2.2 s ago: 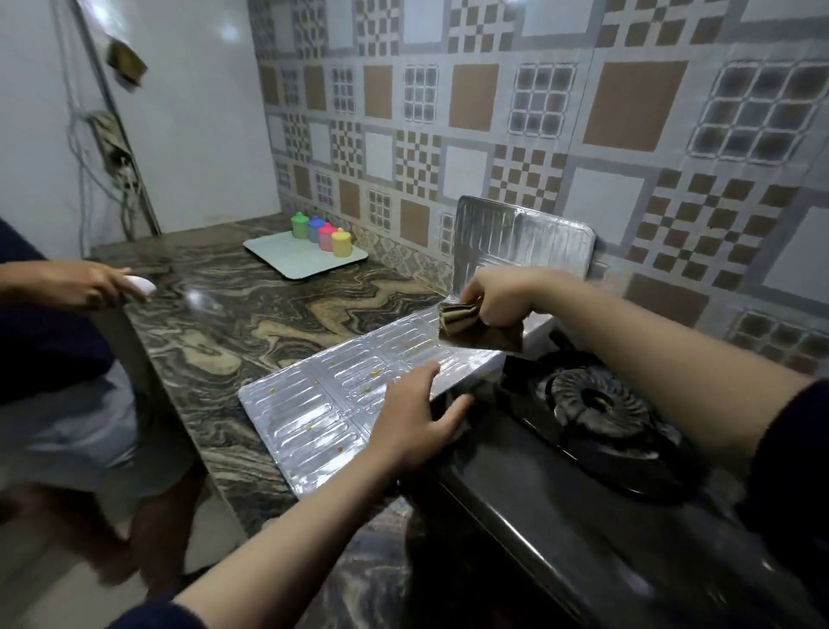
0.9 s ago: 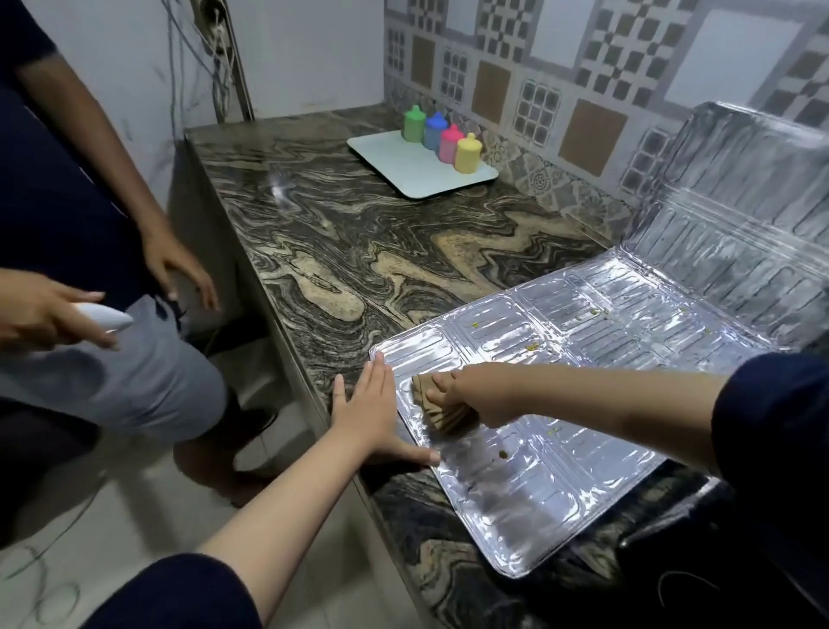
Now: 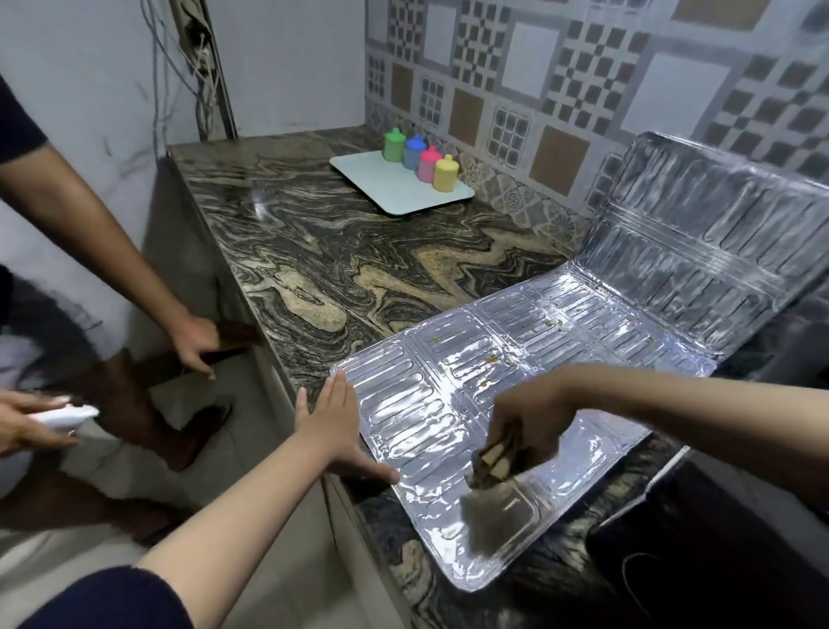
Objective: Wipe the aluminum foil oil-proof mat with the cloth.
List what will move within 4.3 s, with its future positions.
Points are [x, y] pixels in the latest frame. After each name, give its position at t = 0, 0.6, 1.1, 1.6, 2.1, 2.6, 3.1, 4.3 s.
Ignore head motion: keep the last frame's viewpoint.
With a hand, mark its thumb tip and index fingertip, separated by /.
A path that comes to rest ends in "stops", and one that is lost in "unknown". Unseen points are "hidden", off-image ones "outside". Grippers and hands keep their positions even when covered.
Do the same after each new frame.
brown cloth: [499, 459] [384, 356] [465, 455] [534, 475] [403, 337] [398, 377] [482, 479] [413, 353]
aluminum foil oil-proof mat: [570, 348] [569, 343] [561, 358] [561, 358] [558, 364] [542, 364] [542, 364] [531, 372]
left hand: [401, 477]/[349, 377] [427, 506]/[372, 387] [437, 509]/[372, 389] [424, 516]/[362, 394] [430, 497]/[367, 382] [428, 492]/[362, 377] [430, 492]/[358, 376] [436, 472]/[366, 366]
right hand: [524, 440]/[501, 459] [417, 378]/[376, 348] [512, 450]/[460, 460] [550, 444]/[536, 473] [431, 326]/[392, 324] [434, 387]/[385, 361] [530, 467]/[475, 476] [446, 358]/[402, 336]

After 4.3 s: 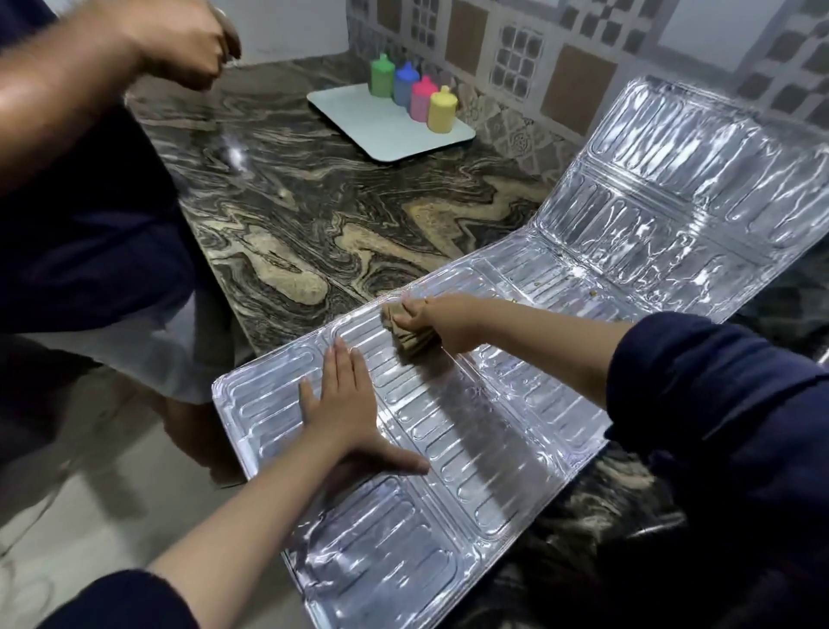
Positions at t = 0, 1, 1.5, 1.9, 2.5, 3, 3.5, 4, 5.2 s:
brown cloth: [408, 331] [562, 484] [405, 312] [367, 321] [403, 362] [480, 441] [491, 403] [446, 371] [411, 312]
aluminum foil oil-proof mat: [544, 357] [551, 347] [514, 364] [503, 349] [496, 350] stops
left hand: [432, 473]/[354, 348] [442, 487]/[357, 351] [367, 510]/[292, 372] [410, 454]/[330, 353] [429, 418]/[336, 347] [430, 422]/[336, 348] [430, 422]/[337, 349] [429, 419]/[339, 347] [430, 436]/[361, 325]
right hand: [445, 337]/[395, 312] [600, 451]/[591, 475] [437, 312]/[392, 293] [398, 334]/[356, 301] [432, 376]/[382, 345] [518, 447]/[465, 439] [506, 389]/[476, 396] [463, 437]/[415, 364] [445, 326]/[400, 284]

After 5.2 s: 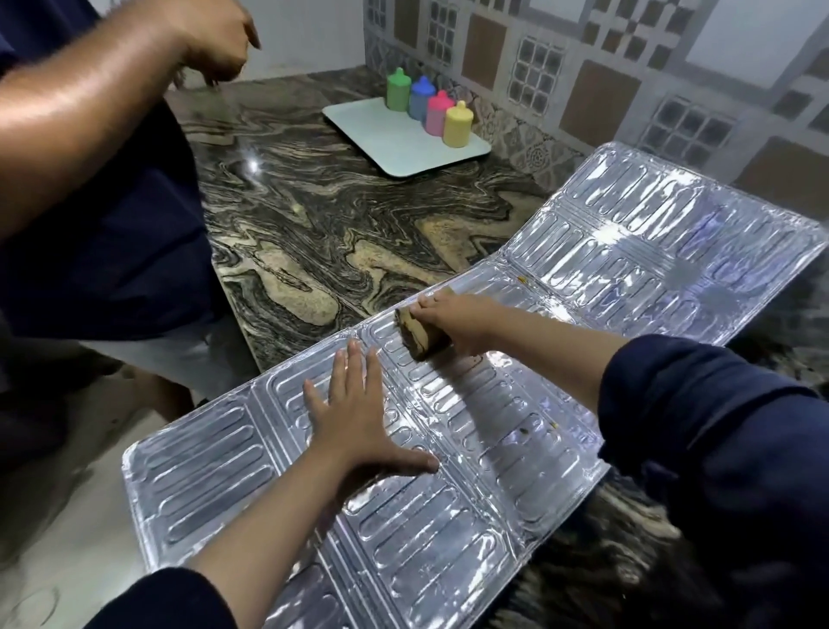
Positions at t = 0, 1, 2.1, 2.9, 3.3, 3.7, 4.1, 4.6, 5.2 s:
brown cloth: [421, 332] [583, 497] [406, 333] [478, 402] [549, 478] [592, 515] [497, 336] [417, 340] [434, 359]
aluminum foil oil-proof mat: [505, 370] [517, 390] [485, 426] [493, 436] [493, 436] [493, 436] [468, 442] [451, 444] [454, 444]
left hand: [439, 469]/[369, 346] [446, 469]/[367, 348] [454, 445]/[378, 354] [468, 435]/[397, 358] [468, 435]/[395, 357] [469, 439]/[396, 360] [444, 459]/[373, 373] [443, 456]/[367, 371] [472, 434]/[389, 362]
right hand: [456, 348]/[410, 303] [641, 495]/[606, 493] [436, 346]/[401, 307] [510, 413]/[460, 388] [590, 462]/[534, 471] [633, 483]/[608, 508] [542, 328]/[496, 339] [453, 357]/[405, 316] [465, 374]/[418, 334]

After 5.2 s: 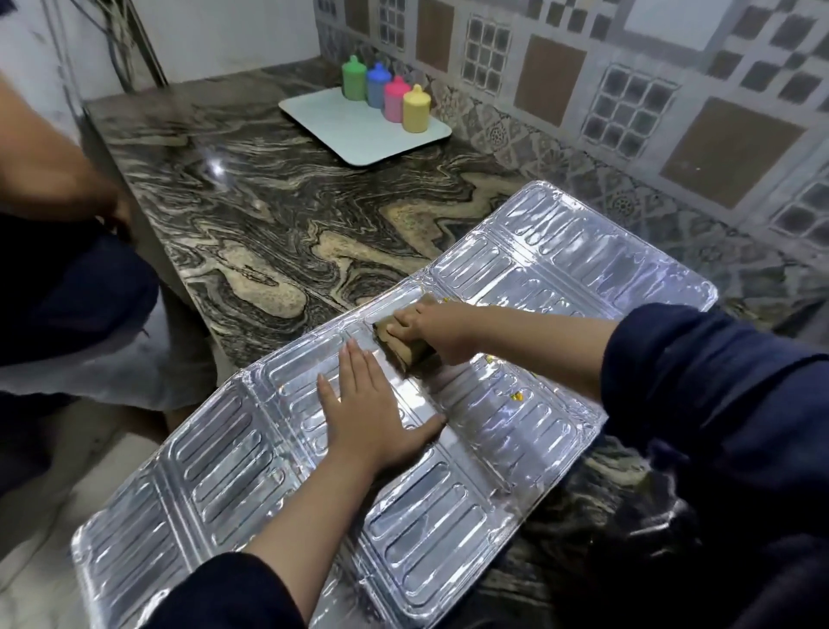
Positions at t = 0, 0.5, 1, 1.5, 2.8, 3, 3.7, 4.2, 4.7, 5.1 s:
brown cloth: [404, 341] [502, 425] [563, 459] [437, 277] [560, 467] [563, 439] [405, 305] [407, 293] [392, 314] [409, 325]
aluminum foil oil-proof mat: [434, 415] [434, 415] [434, 415] [434, 415] [434, 415] [434, 415] [383, 457] [391, 439] [388, 451] [388, 451]
left hand: [444, 409]/[361, 348] [448, 412]/[362, 348] [448, 414]/[364, 349] [447, 418]/[365, 351] [442, 417]/[357, 353] [439, 423]/[353, 359] [408, 449]/[330, 373] [405, 428]/[334, 371] [423, 391]/[359, 330] [423, 390]/[360, 331]
right hand: [435, 353]/[387, 318] [545, 416]/[479, 419] [600, 432]/[578, 451] [462, 277]/[427, 267] [601, 458]/[578, 456] [601, 416]/[568, 437] [424, 325]/[412, 305] [423, 289]/[423, 263] [407, 344]/[383, 288] [438, 344]/[413, 323]

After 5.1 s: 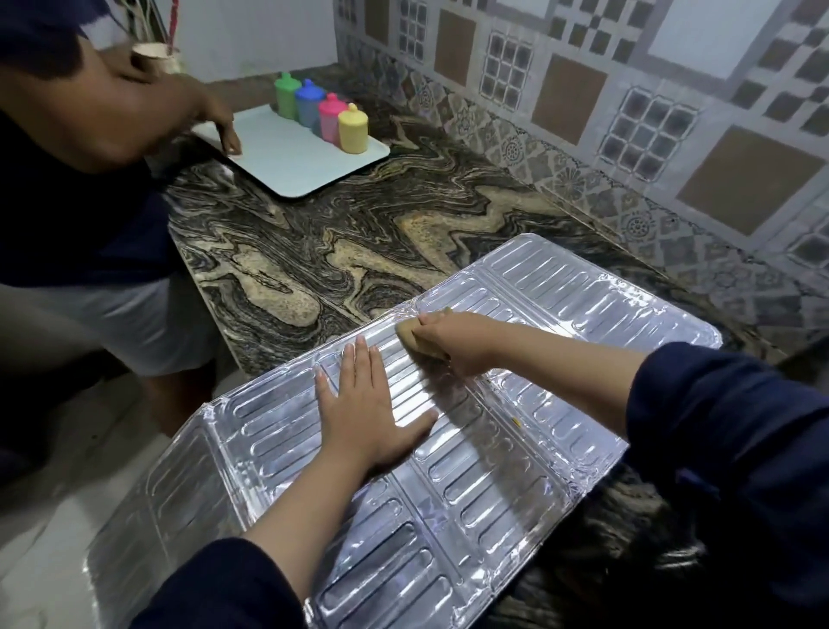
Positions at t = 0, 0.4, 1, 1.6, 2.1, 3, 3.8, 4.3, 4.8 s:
brown cloth: [421, 338] [469, 395] [562, 490] [457, 308] [437, 335] [439, 302] [480, 399] [558, 485] [509, 319]
aluminum foil oil-proof mat: [402, 467] [402, 467] [402, 467] [402, 467] [402, 467] [322, 519] [323, 511] stops
left hand: [435, 406]/[372, 343] [434, 407]/[368, 344] [437, 409]/[369, 345] [438, 410]/[373, 343] [434, 406]/[369, 344] [410, 436]/[361, 353] [435, 425]/[376, 357] stops
right hand: [449, 359]/[425, 337] [505, 411]/[485, 409] [601, 486]/[559, 491] [483, 308]/[454, 312] [463, 352]/[433, 325] [460, 314]/[427, 300] [527, 412]/[466, 403] [573, 489]/[557, 482] [499, 307]/[468, 315]

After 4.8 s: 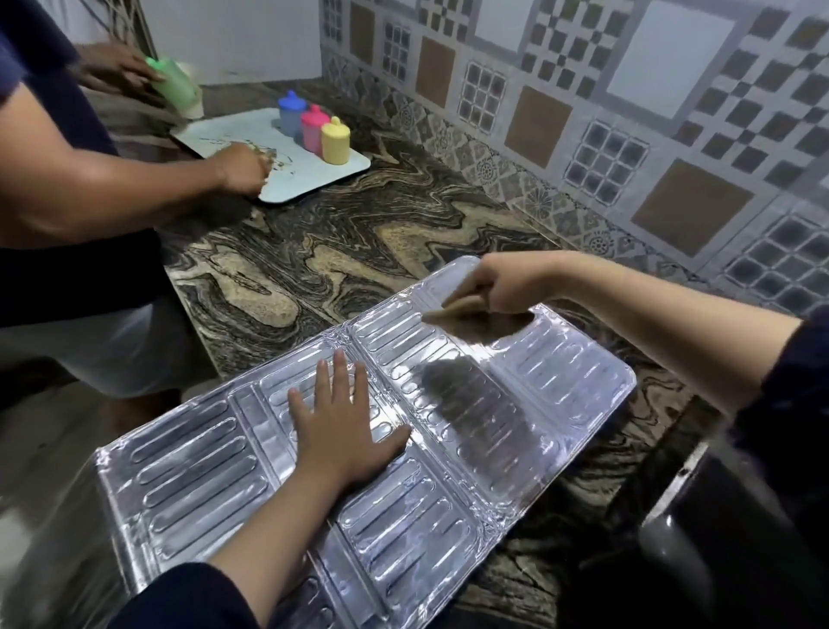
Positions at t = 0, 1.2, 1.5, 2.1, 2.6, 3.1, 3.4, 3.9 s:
brown cloth: [479, 320] [586, 450] [495, 289] [506, 337] [586, 386] [606, 349] [606, 340] [644, 315]
aluminum foil oil-proof mat: [304, 499] [304, 499] [304, 499] [304, 499] [304, 499] [304, 499] [438, 397] [464, 383]
left hand: [409, 420]/[358, 356] [410, 424]/[377, 358] [411, 427]/[379, 360] [413, 423]/[379, 358] [413, 427]/[380, 360] [481, 375]/[448, 323] [519, 354]/[486, 306] [637, 302]/[616, 280]
right hand: [471, 309]/[443, 316] [595, 460]/[574, 457] [510, 288]/[477, 282] [526, 341]/[490, 328] [590, 379]/[564, 384] [576, 342]/[564, 346] [601, 329]/[575, 331] [648, 297]/[646, 289]

